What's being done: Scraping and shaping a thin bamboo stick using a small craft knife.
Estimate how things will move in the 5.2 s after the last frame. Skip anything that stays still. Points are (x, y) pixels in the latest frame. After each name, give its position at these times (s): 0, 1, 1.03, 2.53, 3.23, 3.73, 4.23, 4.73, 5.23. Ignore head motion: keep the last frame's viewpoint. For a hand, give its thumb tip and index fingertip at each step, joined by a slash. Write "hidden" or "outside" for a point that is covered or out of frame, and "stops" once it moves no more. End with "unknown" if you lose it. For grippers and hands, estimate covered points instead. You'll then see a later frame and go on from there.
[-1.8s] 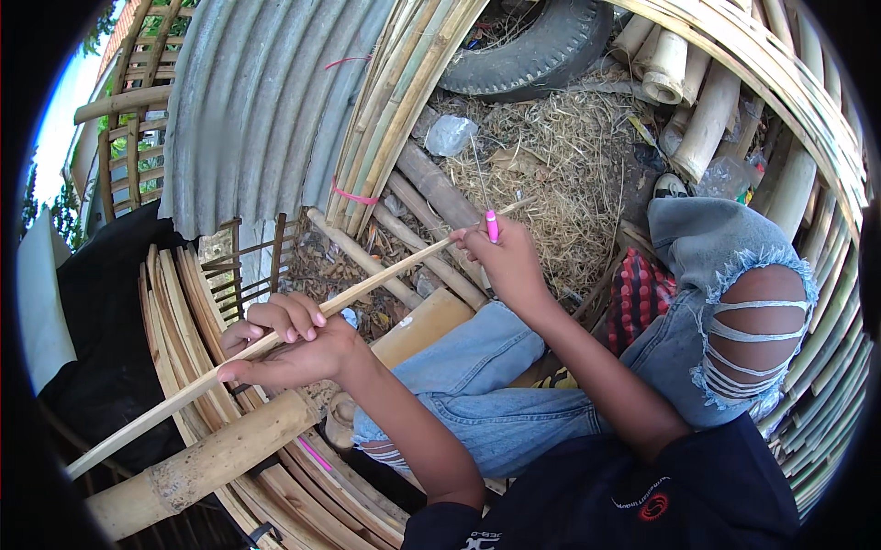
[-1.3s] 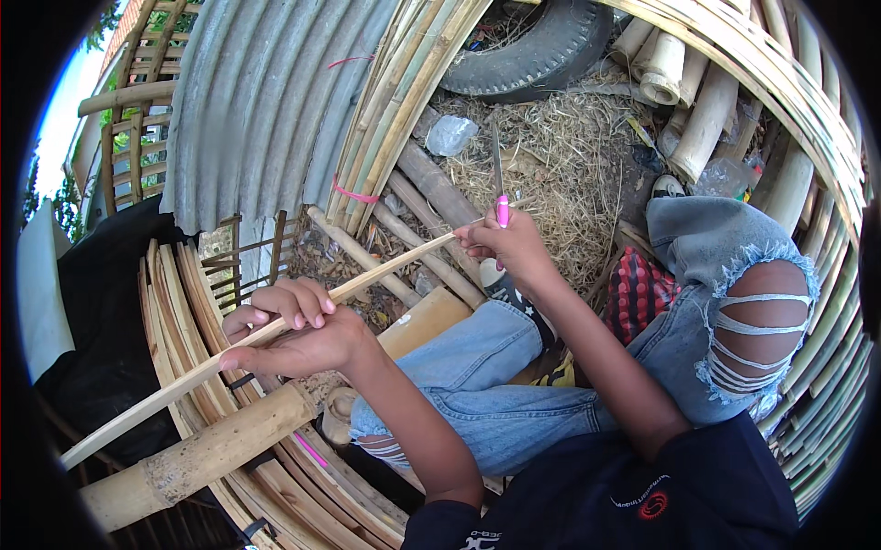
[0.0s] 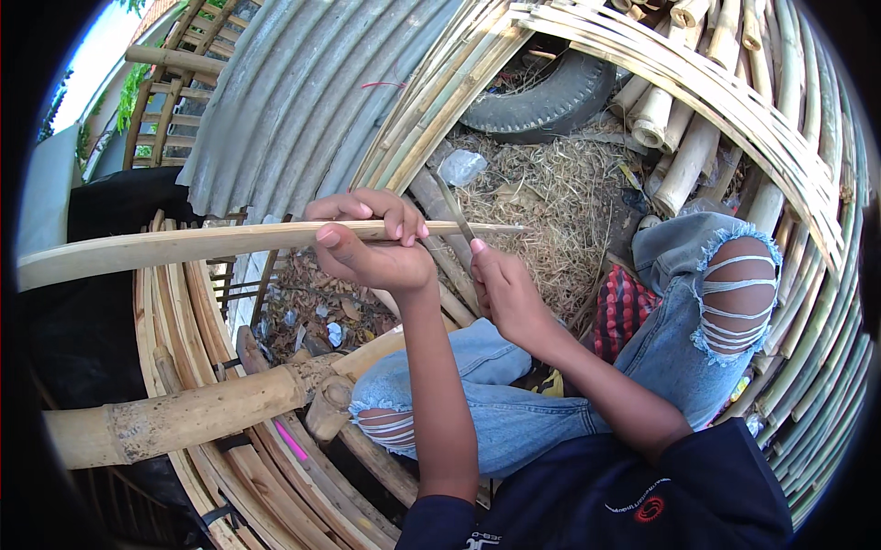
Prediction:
long flat bamboo strip: (296, 234) (292, 261) (282, 253) (289, 247) (317, 251) (318, 231) (354, 187) (387, 182) (383, 192)
small knife with pink handle: (463, 224) (467, 244) (461, 238) (482, 233) (460, 247) (469, 236) (505, 225) (492, 227) (514, 230)
left hand: (302, 240)/(359, 208) (283, 261)/(338, 232) (276, 259)/(330, 232) (274, 256)/(330, 227) (281, 271)/(343, 237) (273, 244)/(336, 215) (272, 198)/(344, 172) (249, 179)/(316, 160) (248, 200)/(310, 183)
right hand: (482, 241)/(489, 285) (468, 255)/(466, 289) (464, 254)/(463, 286) (479, 241)/(480, 272) (471, 254)/(476, 282) (483, 239)/(483, 275) (507, 233)/(503, 263) (501, 231)/(495, 255) (515, 232)/(515, 255)

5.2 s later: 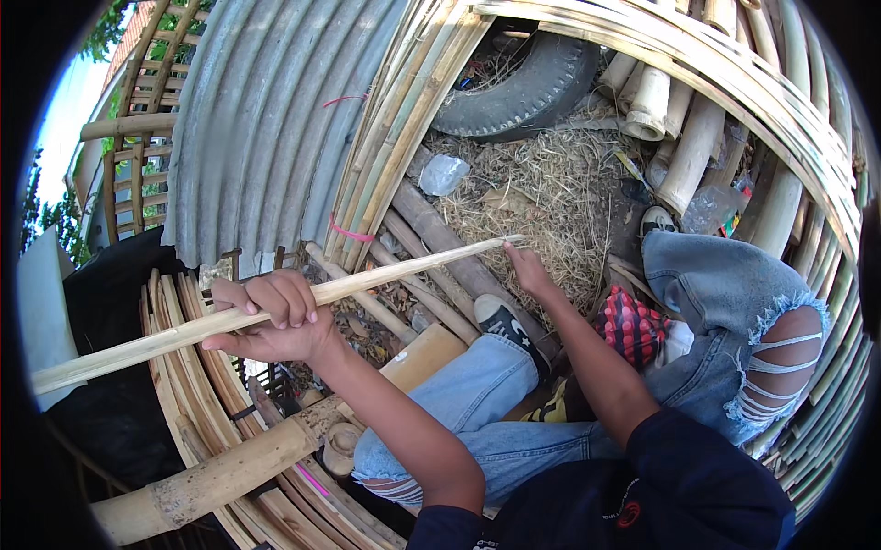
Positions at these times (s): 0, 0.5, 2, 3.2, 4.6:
long flat bamboo strip: (324, 293) (328, 289) (307, 278) (302, 266) (314, 278)
small knife with pink handle: (505, 242) (511, 244) (487, 243) (516, 240) (527, 246)
left hand: (195, 345)/(246, 309) (199, 345)/(250, 304) (190, 311)/(228, 285) (187, 304)/(230, 268) (199, 310)/(238, 279)
right hand: (505, 246)/(510, 267) (509, 249)/(513, 275) (498, 244)/(502, 264) (509, 241)/(512, 261) (525, 244)/(526, 256)

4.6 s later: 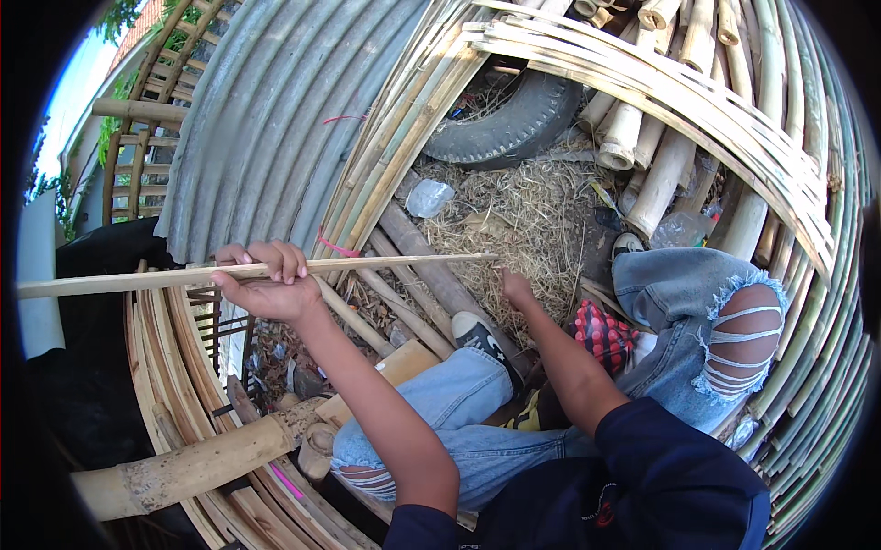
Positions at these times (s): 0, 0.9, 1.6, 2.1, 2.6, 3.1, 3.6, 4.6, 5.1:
long flat bamboo strip: (314, 267) (227, 374) (218, 362) (219, 362) (212, 349) (288, 343) stops
small knife with pink handle: (502, 269) (455, 282) (438, 290) (441, 299) (443, 294) (427, 289) (424, 298) (431, 302) (375, 326)
left hand: (207, 282)/(247, 259) (150, 398)/(174, 370) (146, 404)/(169, 379) (143, 405)/(165, 379) (223, 353)/(237, 326) (229, 395)/(253, 364) (219, 384)/(245, 357) unknown
right hand: (501, 267)/(502, 279) (456, 283)/(465, 296) (435, 294)/(448, 310) (437, 300)/(453, 314) (443, 295)/(458, 308) (424, 295)/(440, 312) (431, 295)/(444, 312) (428, 306)/(438, 323) (382, 329)/(402, 349)

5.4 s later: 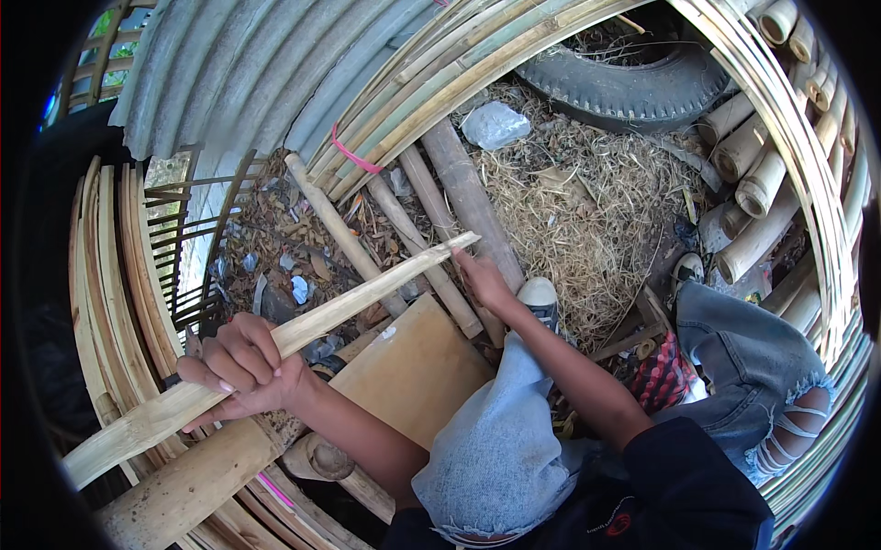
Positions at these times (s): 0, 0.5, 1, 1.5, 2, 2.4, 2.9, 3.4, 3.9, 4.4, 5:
long flat bamboo strip: (295, 333) (289, 330) (308, 322) (291, 318) (303, 314) (310, 296) (304, 307) (312, 308) (318, 312) (318, 312) (322, 301)
small knife with pink handle: (449, 247) (381, 286) (498, 250) (422, 259) (454, 246) (478, 237) (427, 256) (464, 244) (430, 258) (433, 258) (459, 241)
left hand: (179, 428)/(220, 383) (178, 417)/(215, 379) (182, 419)/(228, 380) (168, 402)/(207, 370) (171, 381)/(215, 376) (165, 357)/(201, 363) (166, 350)/(205, 371) (173, 354)/(207, 381) (171, 361)/(203, 382) (171, 364)/(205, 380) (168, 393)/(201, 373)
right hand: (456, 254)/(472, 287) (410, 288)/(432, 314) (485, 251)/(493, 275) (438, 266)/(449, 296) (462, 250)/(471, 288) (474, 243)/(483, 274) (432, 264)/(451, 293) (458, 259)/(473, 290) (448, 259)/(466, 292) (464, 261)/(475, 287) (462, 247)/(473, 283)

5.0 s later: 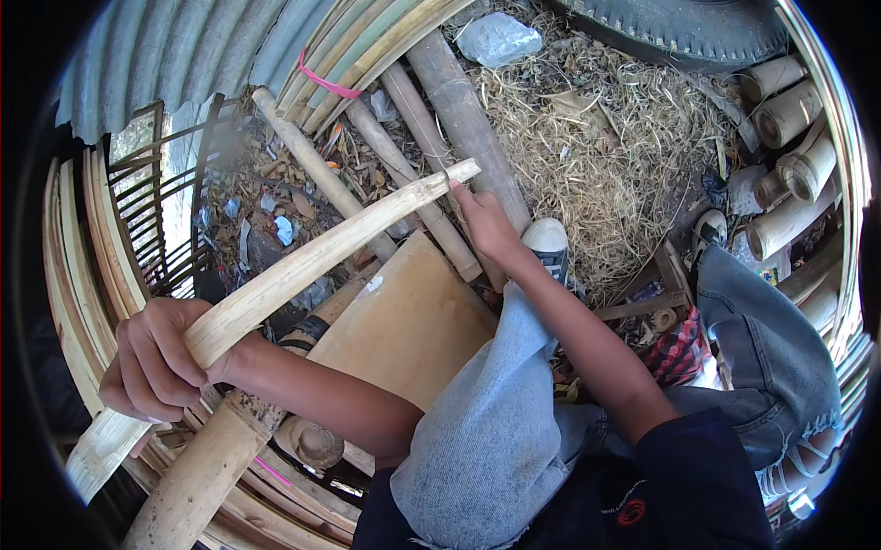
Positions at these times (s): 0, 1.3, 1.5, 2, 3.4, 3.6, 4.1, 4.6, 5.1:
long flat bamboo strip: (273, 289) (261, 296) (265, 295) (266, 289) (271, 265) (269, 264) (282, 276) (268, 290) (290, 287)
small knife with pink handle: (449, 179) (458, 193) (455, 192) (483, 193) (442, 202) (453, 197) (421, 217) (467, 200) (475, 195)
left hand: (130, 447)/(155, 409) (141, 435)/(162, 397) (138, 440)/(161, 399) (135, 454)/(153, 403) (109, 433)/(126, 380) (109, 450)/(127, 393) (126, 479)/(142, 419) (132, 458)/(153, 405) (141, 465)/(165, 419)
right hand: (452, 186)/(467, 226) (460, 210)/(467, 225) (456, 212)/(467, 220) (471, 220)/(481, 224) (440, 226)/(453, 241) (444, 226)/(456, 240) (435, 240)/(443, 248) (465, 222)/(474, 227) (474, 211)/(482, 222)

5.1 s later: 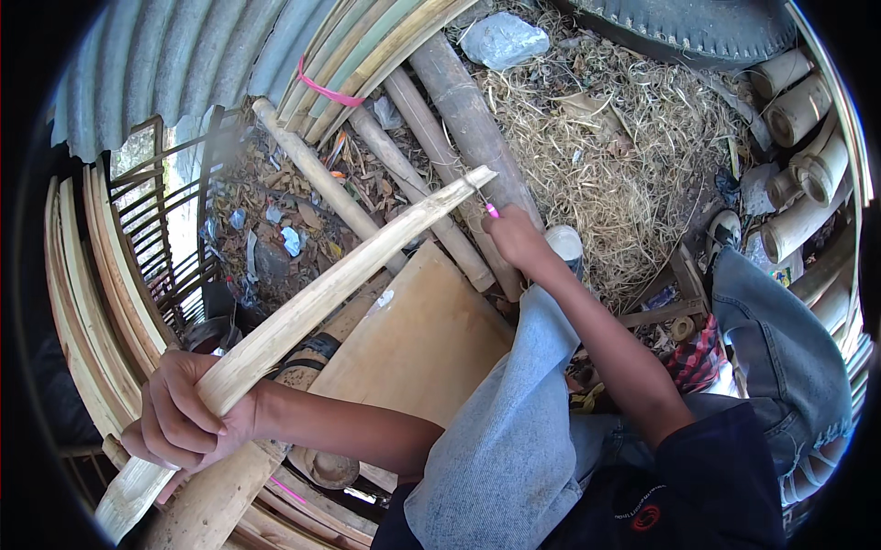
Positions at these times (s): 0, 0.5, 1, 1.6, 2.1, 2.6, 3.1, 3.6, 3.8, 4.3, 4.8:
long flat bamboo strip: (295, 316) (277, 327) (282, 311) (275, 283) (278, 286) (275, 287) (236, 316) (162, 429) (176, 473) (261, 414) (258, 408)
small knife with pink handle: (486, 202) (500, 197) (489, 193) (485, 195) (499, 200) (485, 215) (385, 254) (308, 292) (315, 329) (336, 334) (400, 254)
left hand: (157, 501)/(177, 456) (132, 483)/(170, 464) (139, 497)/(157, 451) (121, 443)/(142, 401) (127, 436)/(149, 400) (121, 448)/(142, 407) (124, 451)/(140, 411) (152, 481)/(140, 430) (176, 508)/(185, 470) (209, 544)/(218, 489) (201, 549)/(210, 492)
right hand: (485, 219)/(495, 230) (487, 219)/(493, 221) (482, 214)/(489, 218) (483, 213)/(484, 226) (489, 221)/(491, 234) (478, 235)/(480, 247) (388, 286)/(411, 294) (344, 336)/(370, 325) (339, 360)/(382, 356) (358, 357)/(403, 358) (410, 282)/(442, 280)

